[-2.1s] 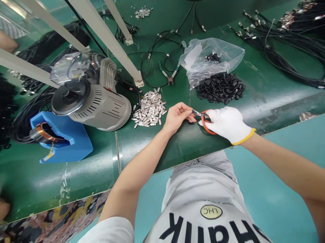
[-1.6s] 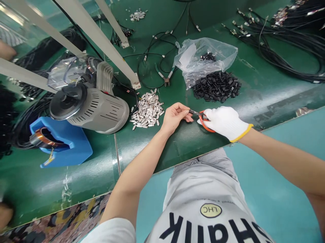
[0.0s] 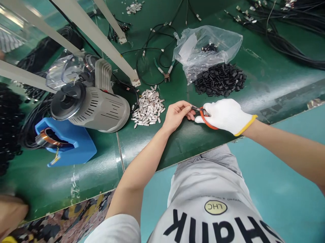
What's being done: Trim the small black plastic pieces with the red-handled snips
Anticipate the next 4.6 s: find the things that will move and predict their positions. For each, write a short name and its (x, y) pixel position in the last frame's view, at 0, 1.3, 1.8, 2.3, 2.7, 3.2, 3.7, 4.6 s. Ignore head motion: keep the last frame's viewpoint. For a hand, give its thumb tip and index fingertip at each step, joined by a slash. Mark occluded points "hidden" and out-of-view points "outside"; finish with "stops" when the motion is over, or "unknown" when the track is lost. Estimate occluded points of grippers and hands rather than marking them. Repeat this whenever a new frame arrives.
small black plastic piece: (194, 108) (194, 106) (189, 106) (186, 108) (186, 107) (186, 109) (190, 105) (191, 105)
left hand: (193, 106)/(193, 109) (192, 104)/(194, 108) (188, 100)/(191, 110) (188, 105)/(183, 113) (188, 104)/(185, 113) (189, 105)/(184, 114) (192, 103)/(191, 112) (193, 105)/(191, 115)

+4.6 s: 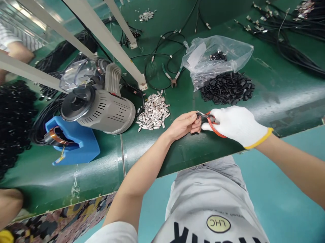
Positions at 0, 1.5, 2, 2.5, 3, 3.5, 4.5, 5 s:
red-handled snips: (210, 120) (219, 129) (213, 123) (213, 125) (212, 124) (214, 119) (211, 119) (210, 119)
left hand: (200, 114)/(197, 124) (203, 120)/(199, 128) (203, 120)/(198, 128) (204, 122)/(199, 129) (203, 121)/(198, 128) (198, 112)/(202, 116) stops
right hand: (206, 126)/(215, 118) (206, 137)/(218, 141) (211, 129)/(224, 122) (208, 130)/(222, 126) (206, 134)/(219, 125) (209, 124)/(216, 117) (208, 122)/(221, 120) (205, 124)/(217, 117)

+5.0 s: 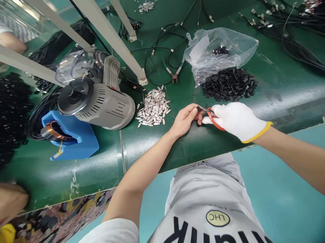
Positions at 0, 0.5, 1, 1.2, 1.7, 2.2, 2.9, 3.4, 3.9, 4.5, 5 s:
red-handled snips: (211, 115) (212, 119) (217, 120) (218, 124) (216, 119) (214, 121) (212, 125) (212, 118) (203, 116) stops
small black plastic piece: (200, 109) (200, 111) (202, 112) (202, 112) (203, 111) (201, 111) (200, 109) (197, 107) (193, 106) (190, 108) (188, 107)
left hand: (199, 109)/(203, 114) (200, 109)/(195, 112) (202, 110)/(197, 113) (202, 111)/(198, 113) (200, 108)/(197, 117) (202, 107)/(199, 117) (200, 107)/(199, 116) (196, 103)/(196, 113) (192, 102)/(193, 113) (188, 103)/(191, 112) (185, 103)/(191, 113)
right hand: (206, 120)/(218, 114) (205, 124)/(218, 125) (203, 124)/(217, 133) (207, 123)/(216, 129) (210, 123)/(223, 125) (208, 124)/(220, 125) (207, 116)/(213, 132) (205, 125)/(217, 118) (201, 121)/(214, 116) stops

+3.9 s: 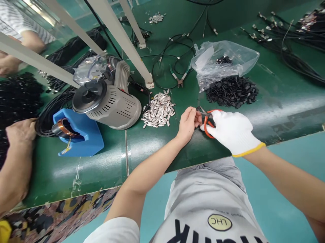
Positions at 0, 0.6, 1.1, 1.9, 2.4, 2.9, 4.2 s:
red-handled snips: (207, 119) (208, 117) (206, 117) (207, 115) (207, 114) (210, 117) (217, 119)
small black plastic piece: (198, 109) (195, 111) (194, 110) (195, 110) (195, 108) (197, 108) (201, 117)
left hand: (198, 106)/(198, 116) (194, 106)/(196, 115) (192, 106)/(195, 116) (194, 107)/(196, 117) (194, 107)/(196, 118) (197, 108)/(197, 119) (201, 119)/(195, 122)
right hand: (206, 124)/(217, 120) (208, 122)/(218, 118) (208, 121)/(218, 119) (208, 118)/(216, 116) (210, 118)/(219, 118) (211, 119)/(219, 120) (215, 126)/(227, 117)

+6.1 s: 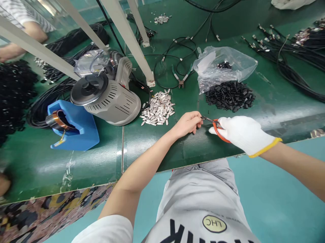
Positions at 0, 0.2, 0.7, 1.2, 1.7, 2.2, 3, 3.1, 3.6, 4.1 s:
red-handled snips: (216, 126) (216, 127) (219, 130) (220, 134) (218, 132) (219, 128) (223, 118) (223, 118) (225, 120) (286, 95)
small black plastic piece: (203, 118) (203, 119) (205, 118) (207, 115) (206, 114) (208, 112) hidden hidden hidden hidden
small silver metal insert: hidden hidden (204, 119) (205, 117) (205, 116) (197, 106) hidden hidden hidden hidden
left hand: (201, 121)/(201, 124) (201, 122)/(203, 126) (203, 118)/(202, 126) (205, 118)/(203, 124) (203, 117)/(205, 119) (197, 109)/(199, 112) (174, 97)/(183, 103) (171, 97)/(180, 103) (206, 117)/(208, 107) (230, 112)/(212, 94)
right hand: (212, 131)/(226, 128) (214, 130)/(226, 128) (209, 133)/(218, 140) (216, 125)/(217, 139) (214, 124)/(215, 138) (209, 126)/(211, 137) (217, 124)/(233, 119) (217, 124)/(233, 119) (222, 122)/(234, 120) (289, 86)/(279, 85)

